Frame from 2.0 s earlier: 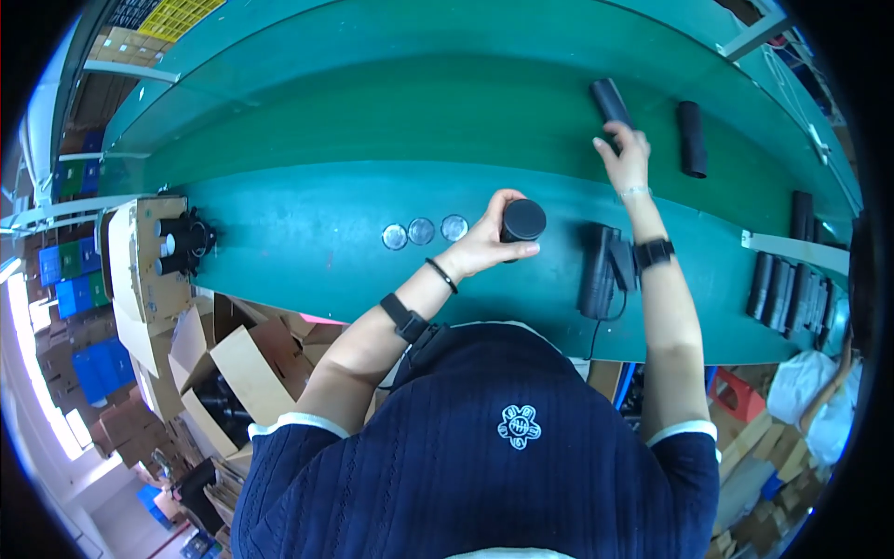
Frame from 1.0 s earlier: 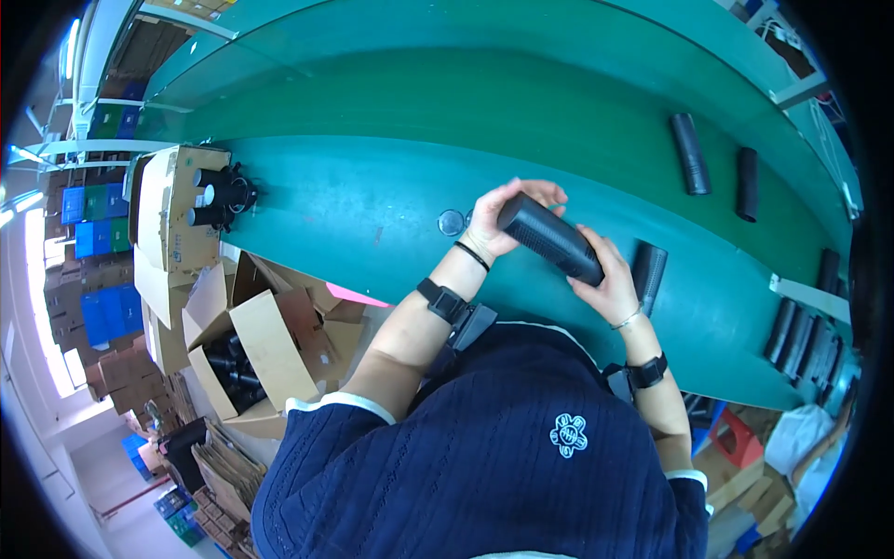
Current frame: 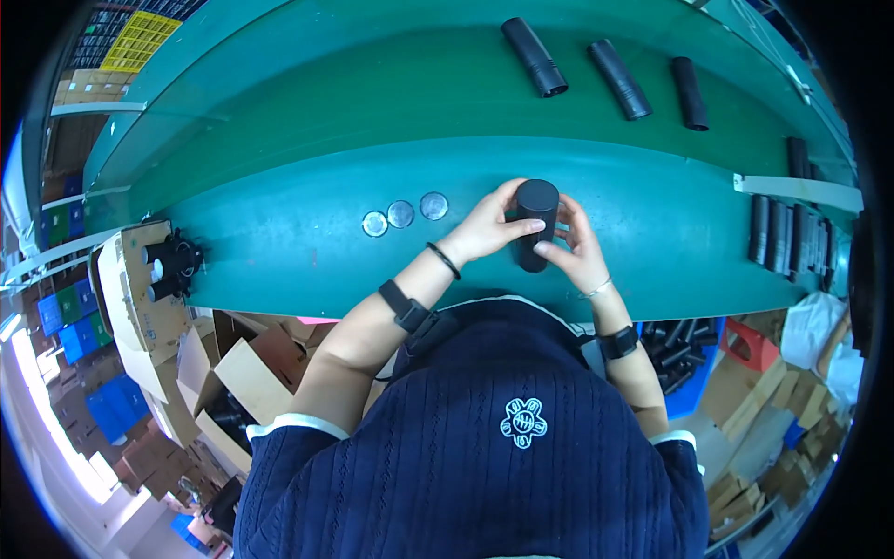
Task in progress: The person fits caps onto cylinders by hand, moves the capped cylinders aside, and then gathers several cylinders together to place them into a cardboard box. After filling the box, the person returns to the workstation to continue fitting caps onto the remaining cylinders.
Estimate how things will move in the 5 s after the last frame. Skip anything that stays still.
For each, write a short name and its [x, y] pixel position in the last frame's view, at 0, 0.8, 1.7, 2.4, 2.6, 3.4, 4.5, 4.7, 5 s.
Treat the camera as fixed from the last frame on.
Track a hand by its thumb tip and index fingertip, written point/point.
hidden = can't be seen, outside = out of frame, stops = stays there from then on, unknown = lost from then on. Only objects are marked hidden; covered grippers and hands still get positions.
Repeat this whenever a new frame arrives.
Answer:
black textured cylinder: [535, 224] [492, 226] [449, 83] [582, 53] stops
left hand: [541, 229]/[538, 187] [442, 203]/[468, 177] [374, 201]/[362, 171] [497, 293]/[508, 288] [540, 358]/[544, 357] [542, 277]/[541, 259] [551, 307]/[543, 287] [552, 317]/[546, 298] [549, 318]/[543, 303]
right hand: [541, 239]/[556, 194] [504, 282]/[503, 216] [445, 114]/[464, 74] [559, 320]/[560, 313] [535, 399]/[536, 396] [541, 364]/[543, 371] [544, 353]/[550, 358] [544, 350]/[549, 352] [546, 347]/[549, 346]

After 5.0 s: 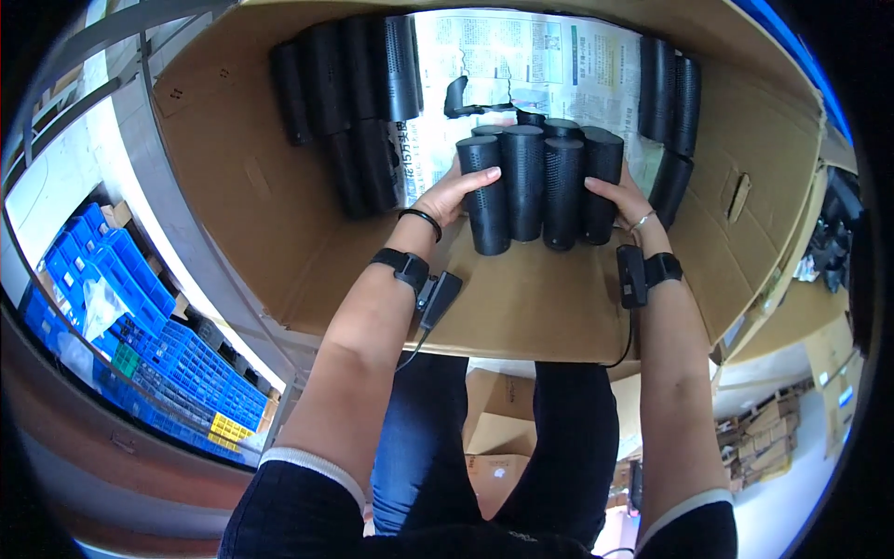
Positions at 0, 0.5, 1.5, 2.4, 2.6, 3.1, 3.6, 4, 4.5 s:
bunch of black cylinders: [541, 187] [541, 191] [561, 256] [516, 262] [530, 333] outside [198, 543] [187, 502] [182, 482]
black textured cylinder: hidden hidden hidden [504, 273] [516, 357] outside [199, 537] [210, 503] [211, 496]
left hand: [498, 173]/[482, 151] [504, 174]/[518, 159] [509, 250]/[533, 211] [478, 248]/[506, 245] [479, 347]/[517, 333] outside [181, 547]/[177, 543] [191, 515]/[190, 494] [214, 506]/[219, 473]
right hand: [588, 183]/[603, 146] [600, 188]/[580, 161] [651, 275]/[609, 199] [571, 231]/[546, 191] [596, 304]/[573, 249] outside [153, 525]/[159, 501] [138, 489]/[123, 438] [121, 453]/[72, 402]

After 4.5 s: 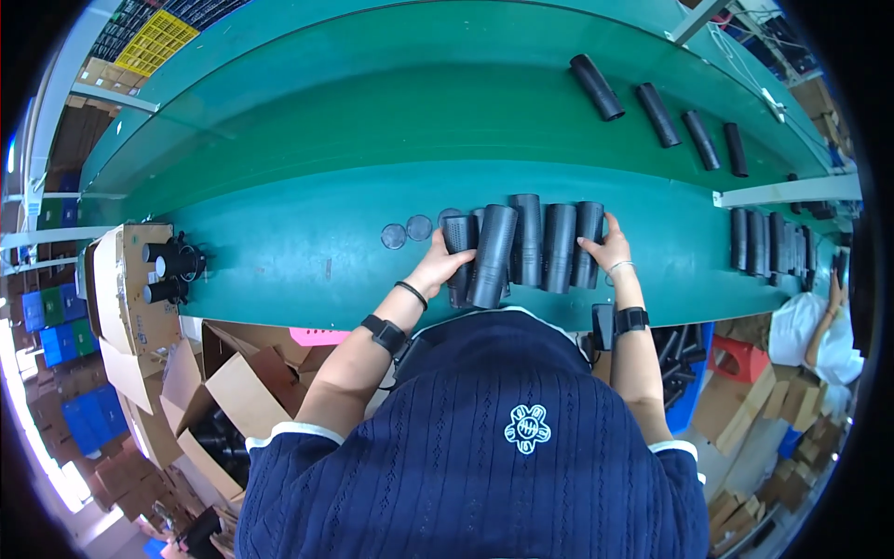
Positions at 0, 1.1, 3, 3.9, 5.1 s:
black textured cylinder: [492, 256] [476, 268] [440, 255] [448, 265] [432, 278]
round black cap: hidden [480, 265] [446, 246] [459, 258] [441, 272]
left hand: [475, 249]/[453, 228] [487, 294]/[480, 243] [450, 272]/[434, 234] [458, 282]/[440, 260] [437, 300]/[424, 276]
right hand: [580, 243]/[607, 216] [487, 254]/[482, 242] [439, 277]/[431, 229] [467, 264]/[453, 239] [445, 280]/[428, 262]

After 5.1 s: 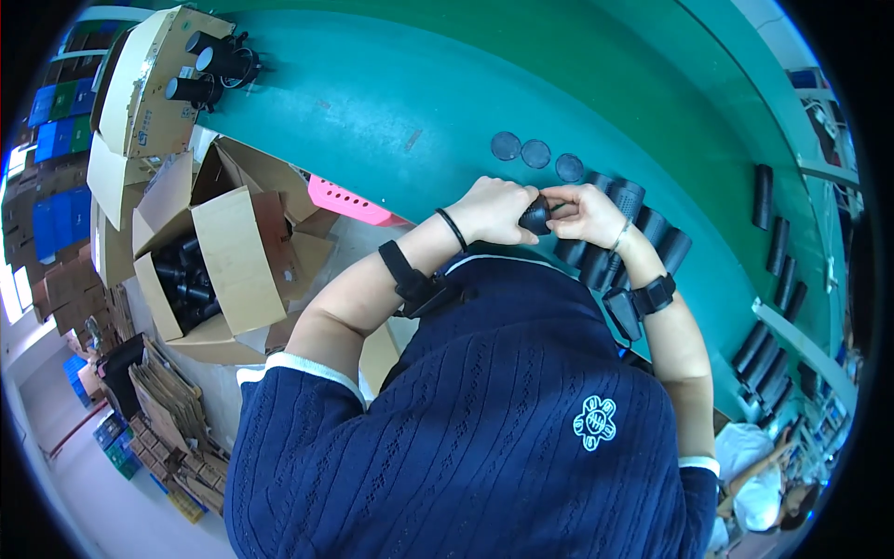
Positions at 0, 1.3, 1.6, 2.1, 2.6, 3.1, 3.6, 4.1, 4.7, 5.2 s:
black textured cylinder: [536, 215] [458, 184] [483, 193] [520, 185] [529, 191] [523, 204] [529, 211] [529, 210] [535, 204] [540, 190]
round black cap: [506, 145] [504, 147] [520, 154] [591, 169] [591, 183] [588, 192] hidden hidden hidden [616, 184]
round black cap: [546, 214] hidden hidden [548, 145] stops
left hand: [531, 240]/[526, 207] [475, 174]/[471, 144] [500, 196]/[513, 161] [540, 210]/[543, 161] [539, 222]/[548, 168] [531, 233]/[540, 182] [530, 229]/[545, 197] [530, 228]/[547, 196] [546, 236]/[552, 189] [544, 219]/[551, 167]
right hand: [553, 225]/[539, 197] [513, 163]/[505, 128] [532, 181]/[517, 134] [618, 176]/[588, 132] [581, 187]/[569, 167] [600, 188]/[568, 171] [582, 252]/[542, 218] [590, 247]/[548, 211] [599, 241]/[551, 200] [644, 189]/[609, 151]

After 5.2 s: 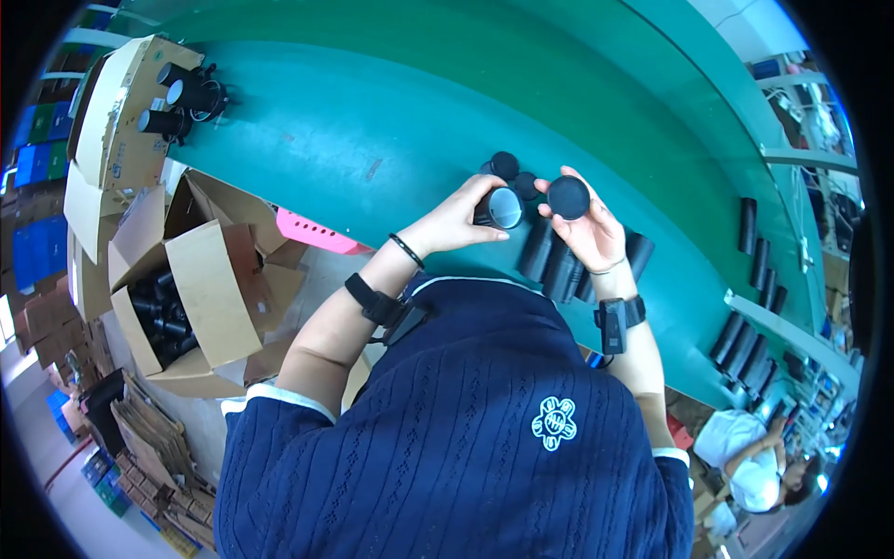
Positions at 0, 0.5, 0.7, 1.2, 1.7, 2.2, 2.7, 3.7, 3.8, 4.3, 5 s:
black textured cylinder: [497, 210] [500, 209] [501, 215] [503, 214] [500, 216] [501, 218] [494, 219] [698, 193] [697, 201] [713, 217] [713, 217]
black textured cylinder: hidden hidden hidden hidden hidden hidden [561, 256] [577, 250] [578, 250] [566, 233] [495, 241]
round black cap: [567, 197] [554, 205] [521, 212] [520, 210] [518, 211] [514, 214] [497, 220] hidden hidden hidden hidden
left hand: [503, 237]/[507, 186] [509, 237]/[510, 184] [515, 248]/[513, 188] [522, 238]/[513, 191] [518, 236]/[511, 192] [518, 236]/[511, 195] [505, 235]/[497, 181] [598, 233]/[567, 191] [597, 235]/[569, 192] [549, 258]/[570, 206] [506, 219]/[511, 201]
right hand: [598, 199]/[562, 166] [561, 226]/[557, 173] [531, 234]/[524, 184] [527, 233]/[516, 195] [522, 236]/[511, 196] [518, 235]/[507, 198] [502, 211]/[490, 193] [688, 204]/[711, 204] [687, 206]/[711, 207] [610, 208]/[600, 193] [517, 214]/[506, 195]

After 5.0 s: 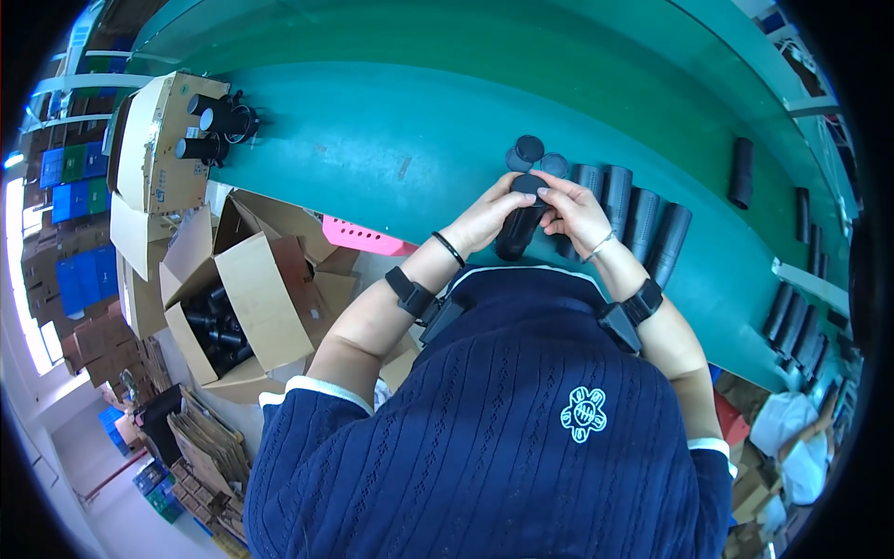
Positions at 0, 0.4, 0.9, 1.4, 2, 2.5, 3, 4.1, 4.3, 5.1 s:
black textured cylinder: [521, 218] [521, 212] [645, 154] [723, 154] stops
black textured cylinder: [562, 232] [562, 232] [576, 211] [578, 204] hidden hidden hidden hidden hidden hidden
black textured cylinder: [613, 207] [613, 207] [613, 207] [613, 207] [613, 207] [613, 207] [613, 207] [572, 214] stops
left hand: [532, 197]/[537, 181] [541, 220]/[532, 175] [597, 160]/[576, 146] [588, 219]/[606, 173] unknown
right hand: [543, 191]/[531, 175] [548, 191]/[533, 170] [645, 179]/[656, 156] [713, 170]/[732, 154] [630, 192]/[625, 181] [634, 206]/[628, 196] [651, 193]/[648, 189] [599, 212]/[585, 189] [591, 205]/[575, 187] [565, 235]/[578, 186]

